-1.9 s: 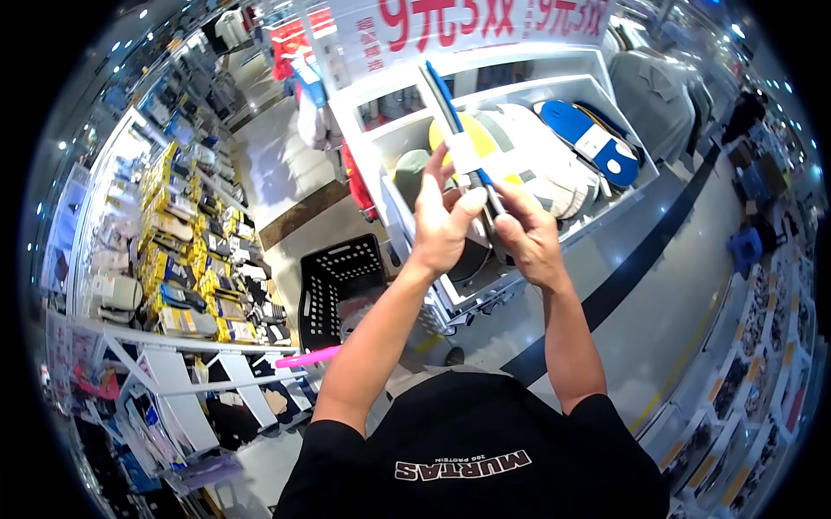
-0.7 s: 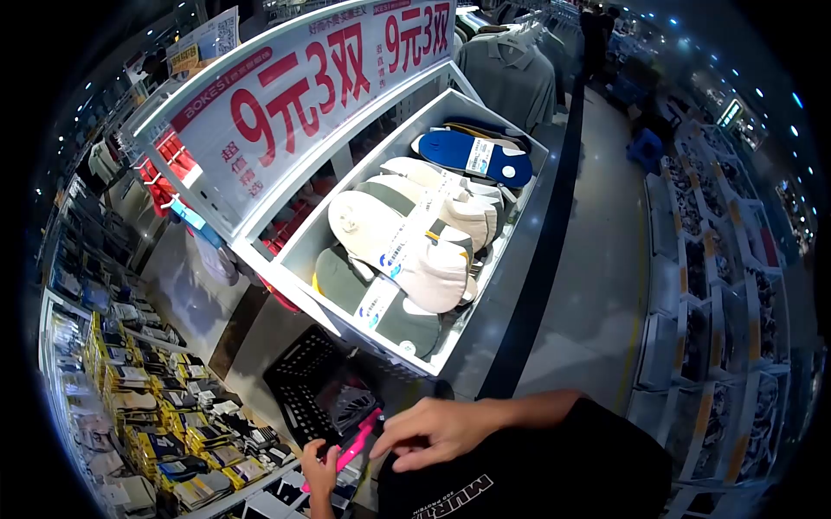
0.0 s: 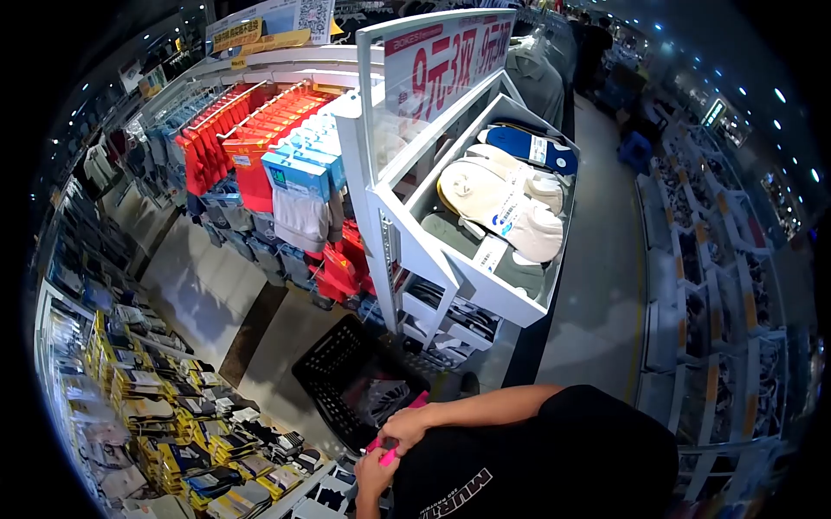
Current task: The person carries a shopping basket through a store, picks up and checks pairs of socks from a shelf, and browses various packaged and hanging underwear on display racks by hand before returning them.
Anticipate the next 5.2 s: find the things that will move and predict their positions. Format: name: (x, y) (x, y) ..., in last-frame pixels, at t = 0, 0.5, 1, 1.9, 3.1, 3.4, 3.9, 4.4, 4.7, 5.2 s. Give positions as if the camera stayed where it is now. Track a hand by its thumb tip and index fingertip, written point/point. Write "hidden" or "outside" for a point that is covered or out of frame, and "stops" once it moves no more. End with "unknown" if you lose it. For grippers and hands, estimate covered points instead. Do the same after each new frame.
black shopping basket with pink handle: (360, 385) (328, 372) (288, 357) (220, 311) (160, 269) (155, 255) (148, 249) (144, 253) (148, 247) (162, 243)
left hand: (401, 458)/(387, 455) (372, 422)/(359, 425) (334, 383)/(324, 387) (249, 338)/(243, 341) (174, 283)/(170, 285) (164, 272)/(161, 274) (158, 263)/(154, 265) (153, 260)/(152, 260) (156, 261)/(156, 260) (169, 261)/(168, 265)
right hand: (401, 457)/(385, 445) (382, 405)/(379, 399) (341, 362)/(341, 357) (254, 306)/(253, 305) (180, 265)/(182, 260) (172, 255)/(173, 250) (163, 247)/(165, 242) (163, 246)/(163, 239) (161, 245)/(162, 237) (185, 264)/(188, 245)

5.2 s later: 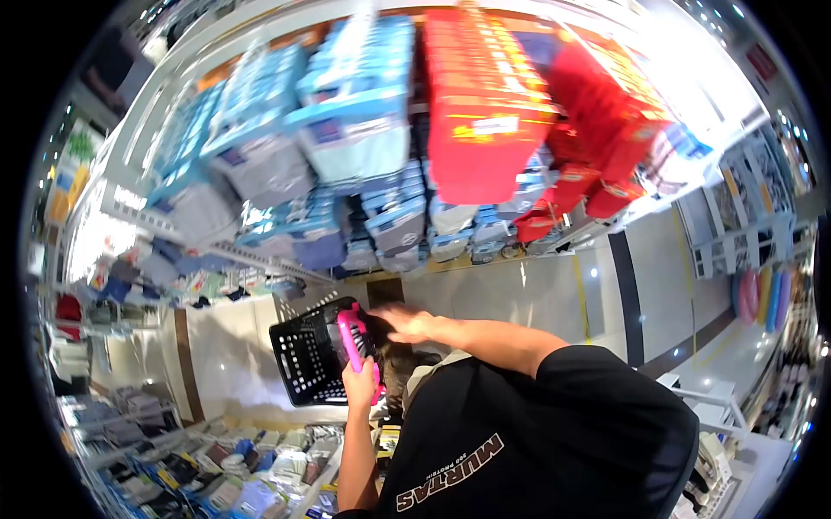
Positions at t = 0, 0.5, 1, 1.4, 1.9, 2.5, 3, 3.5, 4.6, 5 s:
black shopping basket with pink handle: (322, 350) (413, 338) (457, 305) (474, 290) (528, 290) (593, 291) (638, 259) (656, 244) (701, 218) (703, 205)
left hand: (369, 357)/(369, 363) (421, 335)/(421, 340) (498, 319)/(492, 321) (511, 318)/(506, 323) (573, 305)/(569, 310) (614, 311)/(615, 318) (648, 249)/(644, 254) (664, 238)/(662, 243) (706, 218)/(704, 225) (700, 191)/(696, 195)
right hand: (394, 336)/(372, 312) (572, 318)/(574, 316) (584, 340)/(583, 342) (635, 301)/(635, 302) (637, 280)/(637, 280) (665, 311)/(665, 312) (676, 277)/(675, 278) (684, 243)/(683, 244) (687, 186)/(686, 187) (673, 164)/(672, 164)

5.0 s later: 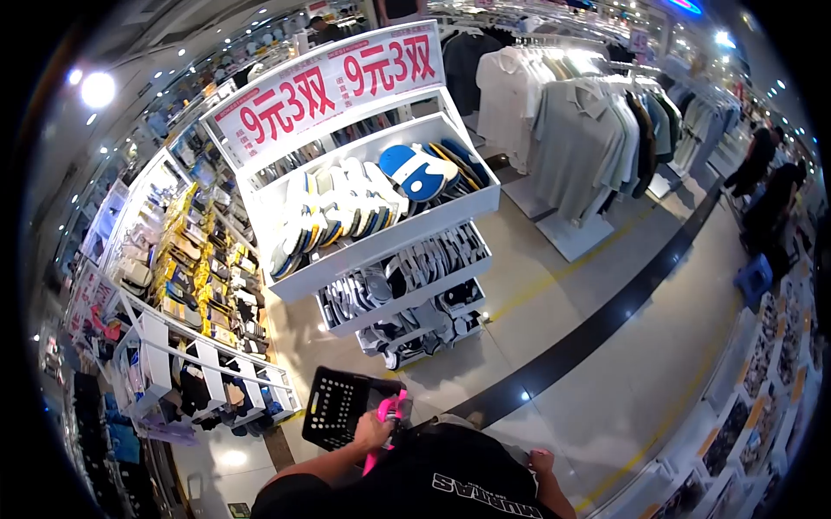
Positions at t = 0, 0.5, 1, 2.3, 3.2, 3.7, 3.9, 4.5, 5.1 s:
black shopping basket with pink handle: (353, 411) (422, 417) (491, 396) (549, 304) (541, 274) (540, 249) (536, 237) (526, 206) (535, 208)
left hand: (390, 421)/(385, 417) (451, 399)/(447, 402) (508, 370)/(505, 376) (574, 259)/(576, 268) (531, 220)/(535, 230) (523, 202)/(529, 208) (521, 195)/(528, 196) (498, 177)/(500, 184) (499, 173)/(502, 188)
right hand: (530, 449)/(531, 448) (571, 400)/(572, 399) (625, 380)/(624, 382) (564, 227)/(564, 228) (497, 186)/(497, 188) (433, 155)/(435, 158) (411, 121)/(413, 123) (405, 95)/(386, 96) (405, 93)/(397, 93)

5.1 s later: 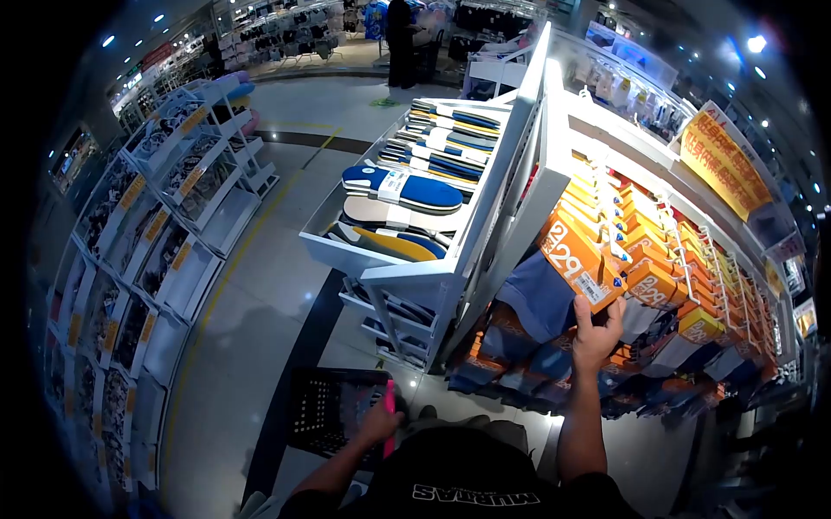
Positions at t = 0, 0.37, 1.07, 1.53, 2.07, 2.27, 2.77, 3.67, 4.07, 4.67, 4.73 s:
plain blue underwear pack with orange header: (556, 279) (565, 285) (521, 398) (495, 401) (485, 386) (494, 390) (497, 391) (576, 285) (567, 282) stops
left hand: (402, 415)/(388, 403) (416, 427)/(403, 415) (498, 418)/(506, 400) (493, 414)/(489, 411) (489, 398)/(480, 393) (480, 389)/(484, 385) (481, 388)/(490, 381) (429, 404)/(424, 399) (425, 399)/(420, 397) (431, 397)/(427, 394) (433, 398)/(429, 394)
right hand: (577, 298)/(590, 291) (586, 291)/(593, 278) (556, 369)/(532, 363) (516, 392)/(520, 373) (496, 391)/(492, 373) (522, 379)/(506, 374) (543, 376)/(522, 381) (599, 279)/(616, 255) (629, 323)/(646, 311) (647, 305)/(676, 302) (651, 304)/(674, 301)

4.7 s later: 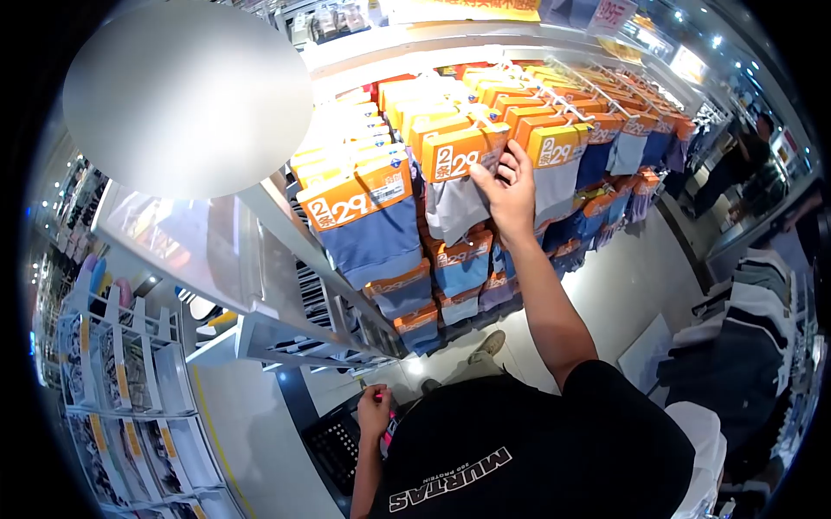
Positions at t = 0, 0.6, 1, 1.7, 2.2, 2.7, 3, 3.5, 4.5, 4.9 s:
gray underwear pack with orange header: (461, 182) (515, 214) (448, 327) (418, 353) (437, 352) (436, 358) (455, 356) (495, 180) (476, 183) (476, 183)
left hand: (388, 390)/(384, 389) (394, 378)/(393, 371) (424, 358)/(427, 337) (407, 352)/(413, 349) (404, 357)/(417, 348) (417, 363)/(426, 351) (434, 372)/(440, 359) (381, 397)/(375, 393) (406, 394)/(406, 395) (446, 399)/(439, 401)
right hand: (472, 169)/(504, 144) (555, 185)/(531, 171) (468, 283)/(451, 274) (430, 382)/(417, 341) (457, 311)/(442, 316) (458, 314)/(451, 307) (461, 313)/(452, 310) (529, 151)/(529, 140) (522, 235)/(518, 233) (551, 240)/(560, 221)

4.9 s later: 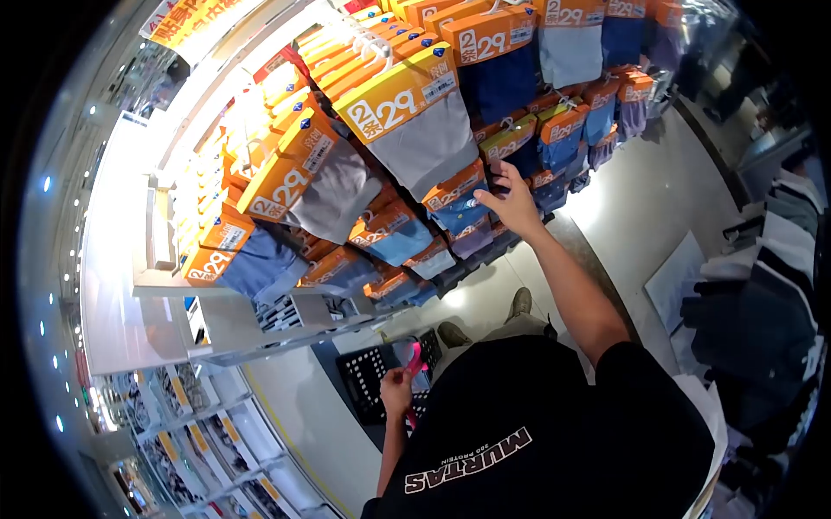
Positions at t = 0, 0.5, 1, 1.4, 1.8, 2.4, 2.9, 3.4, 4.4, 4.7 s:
patterned blue underwear pack with orange header: (460, 204) (451, 210) (488, 227) (521, 259) (551, 265) (550, 261) (536, 254) (534, 256) (520, 261) (519, 259)
left hand: (407, 371)/(403, 372) (410, 368)/(408, 369) (420, 340)/(416, 337) (513, 269)/(514, 265) (558, 259)/(553, 252) (551, 264)/(544, 257) (530, 263)/(529, 259) (527, 259)/(530, 259) (499, 263)/(513, 252) (498, 275)/(502, 265)
right hand: (476, 194)/(494, 162) (466, 202)/(472, 184) (495, 190)/(492, 194) (533, 215)/(517, 227) (537, 252)/(525, 263) (551, 229)/(533, 247) (555, 275)/(546, 263) (546, 270)/(546, 266) (556, 216)/(541, 229) (524, 226)/(514, 222)

